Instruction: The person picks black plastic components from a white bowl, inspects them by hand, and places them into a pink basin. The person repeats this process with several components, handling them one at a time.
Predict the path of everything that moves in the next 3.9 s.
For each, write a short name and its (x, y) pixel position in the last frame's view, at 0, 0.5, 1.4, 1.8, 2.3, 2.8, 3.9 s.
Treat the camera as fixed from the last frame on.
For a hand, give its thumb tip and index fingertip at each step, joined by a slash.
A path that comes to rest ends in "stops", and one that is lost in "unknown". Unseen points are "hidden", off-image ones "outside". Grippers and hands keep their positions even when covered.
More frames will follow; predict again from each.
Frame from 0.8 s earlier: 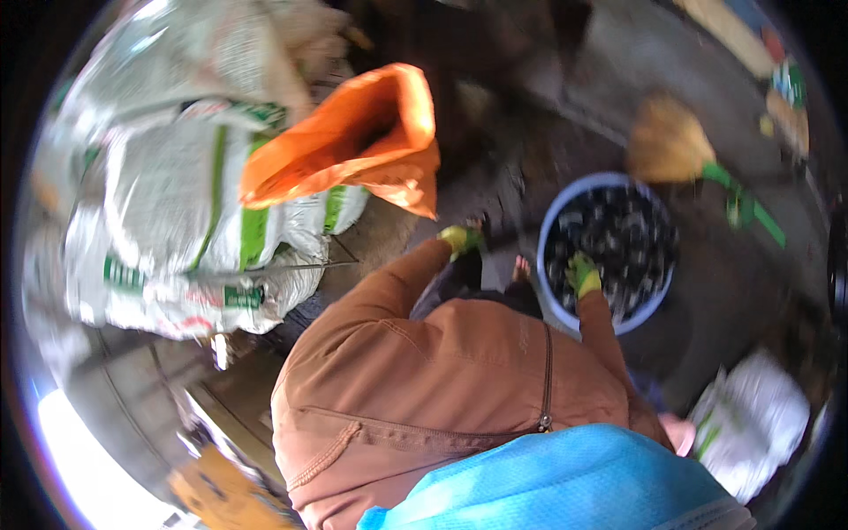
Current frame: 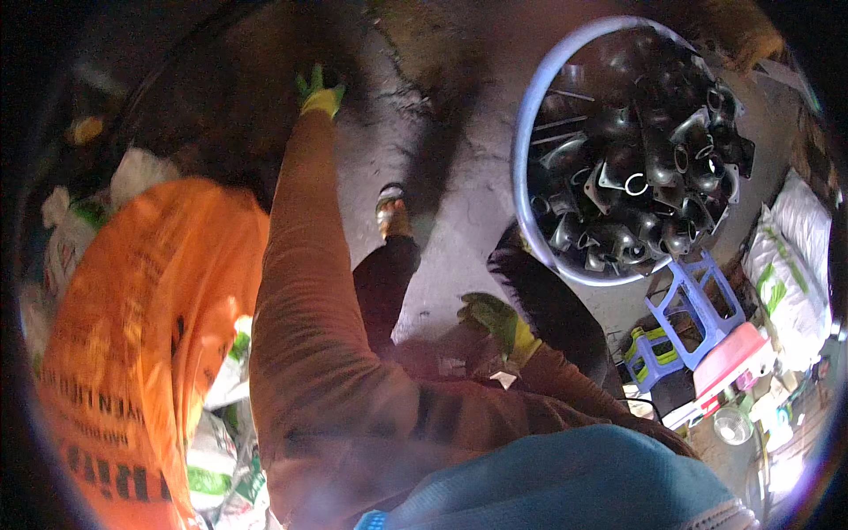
black plastic flanged component: hidden hidden hidden (686, 186) (670, 228) (677, 230) hidden
left hand: (343, 93)/(328, 70) (474, 123)/(451, 98) (480, 183)/(436, 172) (500, 276)/(469, 263) (416, 309)/(387, 295) (379, 364)/(373, 352) (689, 391)/(681, 370)
right hand: (478, 310)/(466, 299) (485, 313)/(473, 307) (672, 173)/(675, 170) (689, 188)/(687, 190) (688, 247)/(686, 230) (698, 223)/(697, 214) (533, 430)/(530, 426)

